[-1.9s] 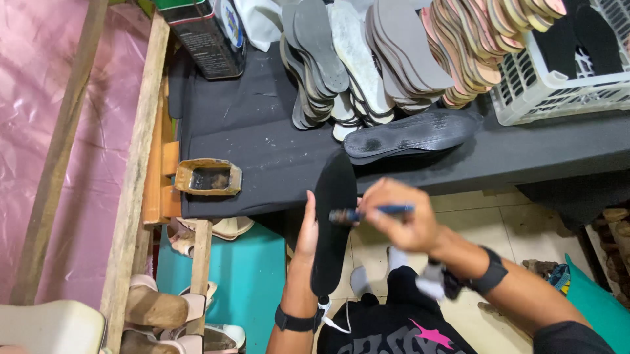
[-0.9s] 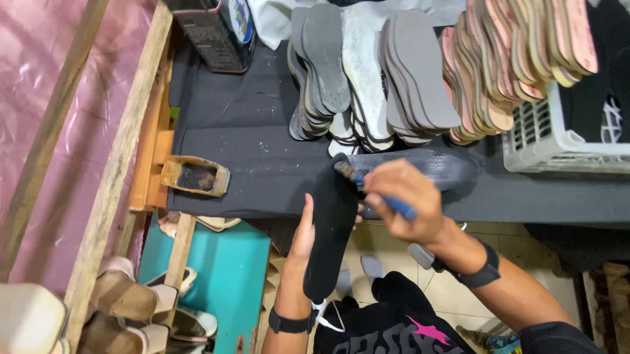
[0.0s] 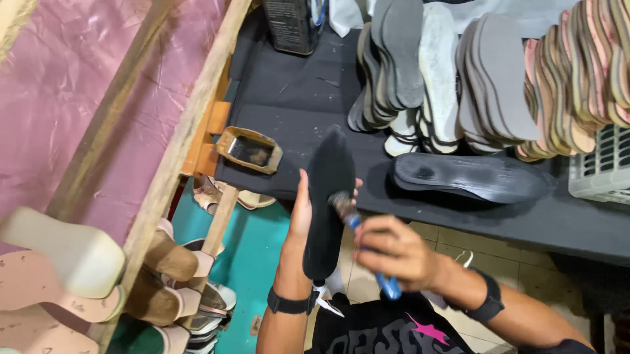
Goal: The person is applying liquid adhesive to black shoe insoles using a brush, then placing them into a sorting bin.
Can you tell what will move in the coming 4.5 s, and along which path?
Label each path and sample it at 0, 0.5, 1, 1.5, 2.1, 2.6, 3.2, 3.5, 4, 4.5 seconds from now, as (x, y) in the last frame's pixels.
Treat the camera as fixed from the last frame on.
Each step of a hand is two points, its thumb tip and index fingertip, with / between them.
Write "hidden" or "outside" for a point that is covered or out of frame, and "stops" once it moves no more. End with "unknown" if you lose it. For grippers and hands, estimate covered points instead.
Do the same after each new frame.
blue-handled glue brush: (365, 244) (316, 223) (306, 214) (267, 151) (260, 157) stops
black shoe insole: (328, 205) (287, 194) (251, 203) (239, 222) (272, 219) (447, 241) outside outside outside outside
left hand: (299, 170)/(349, 173) (254, 164)/(300, 164) (215, 177)/(255, 171) (203, 195)/(240, 189) (239, 185)/(281, 183) (438, 196)/(490, 208) outside outside outside outside
right hand: (363, 264)/(358, 251) (299, 237)/(300, 229) (293, 218)/(292, 215) (261, 174)/(241, 156) (303, 202)/(300, 175) (483, 263)/(478, 247) outside outside outside outside

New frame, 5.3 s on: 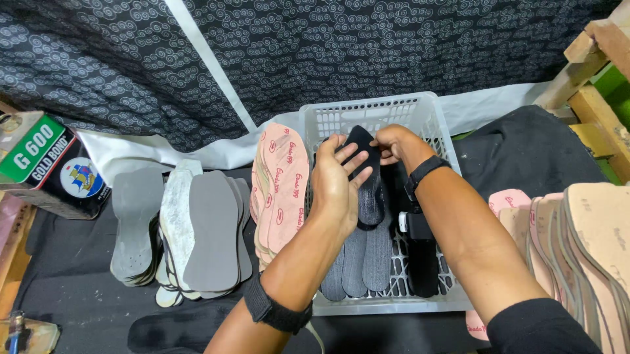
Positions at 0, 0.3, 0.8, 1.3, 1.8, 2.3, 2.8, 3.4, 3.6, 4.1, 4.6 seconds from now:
blue-handled glue brush: (16, 336) (16, 336) (16, 336) (16, 336) (16, 336) (16, 336) (16, 336) (16, 336) (16, 336) (19, 340) (7, 346)
black shoe insole: (367, 179) (384, 181) (377, 183) (377, 183) (377, 183) (377, 183) (377, 183) hidden hidden hidden hidden
black shoe insole: (187, 330) (187, 330) (187, 330) (187, 330) (184, 325) (191, 321) (190, 325) outside outside outside outside
left hand: (332, 140)/(345, 138) (330, 143)/(342, 141) (292, 163)/(298, 152) outside (117, 343)/(111, 322) (137, 344)/(123, 313) (128, 348)/(106, 320) outside outside outside outside
right hand: (372, 143)/(371, 144) (371, 136)/(379, 142) (364, 124)/(365, 122) outside/(187, 336) (226, 333)/(235, 315) (226, 338)/(237, 320) (228, 336)/(244, 323) outside outside outside outside

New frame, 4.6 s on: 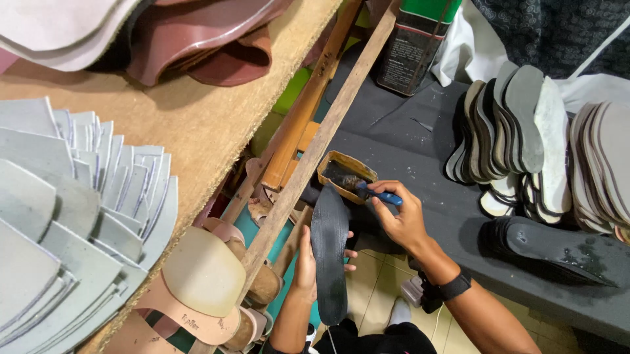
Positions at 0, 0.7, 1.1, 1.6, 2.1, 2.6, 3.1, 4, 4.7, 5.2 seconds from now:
blue-handled glue brush: (372, 192) (380, 193) (379, 195) (415, 187) (391, 226) (417, 217) (393, 278) (401, 265) (393, 292) (408, 281)
black shoe insole: (331, 256) (330, 249) (333, 245) (346, 241) (362, 247) (368, 255) (366, 259) (365, 250) (365, 234) (364, 221)
left hand: (303, 226)/(340, 223) (304, 224)/(339, 219) (309, 223)/(341, 215) (321, 217)/(356, 210) (327, 222)/(374, 224) (318, 228)/(379, 219) (313, 224)/(379, 223) (345, 210)/(390, 219) (352, 194)/(389, 201) (349, 183)/(386, 186)
right hand: (374, 198)/(377, 189) (379, 198)/(379, 190) (389, 199)/(387, 194) (424, 193)/(425, 186) (390, 235)/(394, 225) (417, 227)/(423, 218) (391, 298)/(391, 290) (397, 275)/(402, 267) (393, 301)/(397, 294) (406, 295)/(411, 288)

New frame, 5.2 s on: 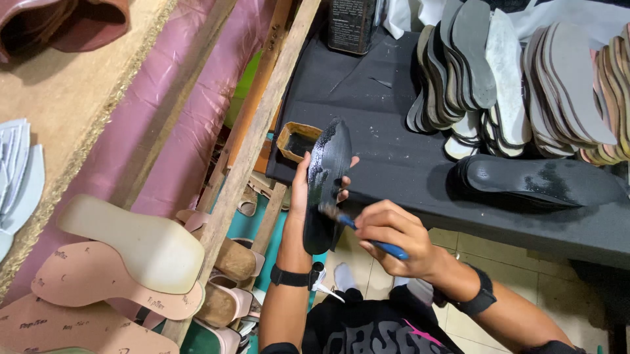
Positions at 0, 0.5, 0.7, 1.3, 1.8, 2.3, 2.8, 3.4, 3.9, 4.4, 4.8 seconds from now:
blue-handled glue brush: (363, 232) (367, 263) (377, 240) (367, 251) (367, 245) (405, 223) (459, 283) (558, 243) (542, 284) (527, 314) (551, 250)
black shoe insole: (326, 187) (318, 183) (324, 186) (309, 182) (306, 181) (351, 200) (397, 228) (454, 241) (464, 247) (461, 255) (467, 266)
left hand: (304, 151)/(344, 149) (295, 149)/(335, 145) (300, 155)/(342, 149) (282, 156)/(320, 142) (277, 160)/(312, 144) (326, 171)/(366, 163) (372, 196)/(411, 186) (432, 204)/(472, 201) (446, 208)/(480, 204) (445, 219)/(479, 215) (452, 229)/(478, 219)
right hand: (359, 244)/(362, 236) (364, 288)/(360, 280) (373, 253)/(376, 244) (363, 265)/(364, 261) (364, 256)/(366, 249) (405, 229)/(403, 223) (463, 304)/(458, 288) (549, 249)/(559, 244) (542, 298)/(542, 291) (534, 345)/(532, 331) (556, 249)/(554, 242)

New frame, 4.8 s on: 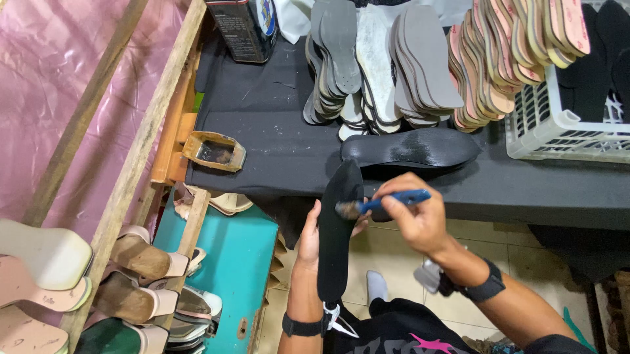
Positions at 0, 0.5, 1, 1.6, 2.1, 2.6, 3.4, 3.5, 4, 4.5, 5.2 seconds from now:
blue-handled glue brush: (382, 203) (359, 255) (393, 176) (387, 198) (398, 188) (394, 214) (406, 185) (410, 179) (404, 209) (389, 199) (370, 194)
left hand: (316, 199)/(349, 188) (312, 197)/(347, 188) (322, 201)/(356, 193) (326, 202)/(357, 194) (322, 199)/(356, 196) (321, 198)/(348, 194) (326, 203)/(352, 199) (327, 203)/(356, 200) (330, 203)/(355, 200) (334, 206)/(358, 201) (311, 204)/(337, 202)
right hand: (387, 201)/(383, 195) (356, 267)/(356, 263) (387, 181)/(388, 175) (384, 212)/(381, 204) (391, 198)/(395, 190) (392, 221)/(394, 216) (405, 188)/(406, 180) (406, 184)/(410, 176) (407, 212)/(403, 206) (382, 209)/(384, 201) (367, 201)/(368, 195)

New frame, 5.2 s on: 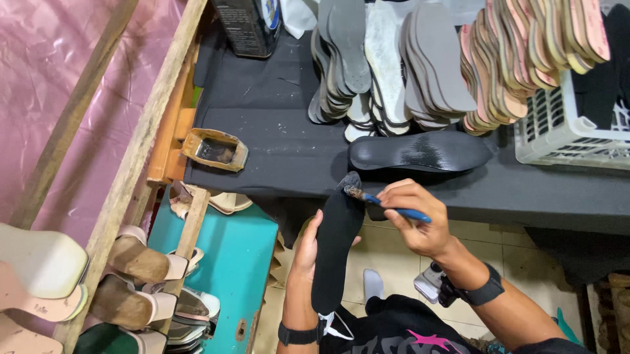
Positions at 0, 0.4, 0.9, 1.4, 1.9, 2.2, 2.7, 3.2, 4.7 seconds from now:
blue-handled glue brush: (387, 205) (329, 201) (236, 146) (223, 157) stops
black shoe insole: (336, 244) (295, 238) (223, 240) (207, 241) (268, 218) (380, 211) (574, 212) outside outside
left hand: (320, 211)/(346, 209) (276, 209)/(302, 203) (200, 217)/(222, 205) (184, 217)/(208, 207) (248, 189)/(271, 182) (360, 174)/(385, 171) (549, 165)/(576, 161) (575, 121)/(596, 120) (529, 138)/(523, 128)
right hand: (384, 212)/(386, 206) (321, 208)/(322, 202) (222, 154)/(216, 144) (230, 188)/(201, 169) (295, 190)/(285, 171) (409, 213)/(413, 188) (572, 223)/(579, 205) outside outside

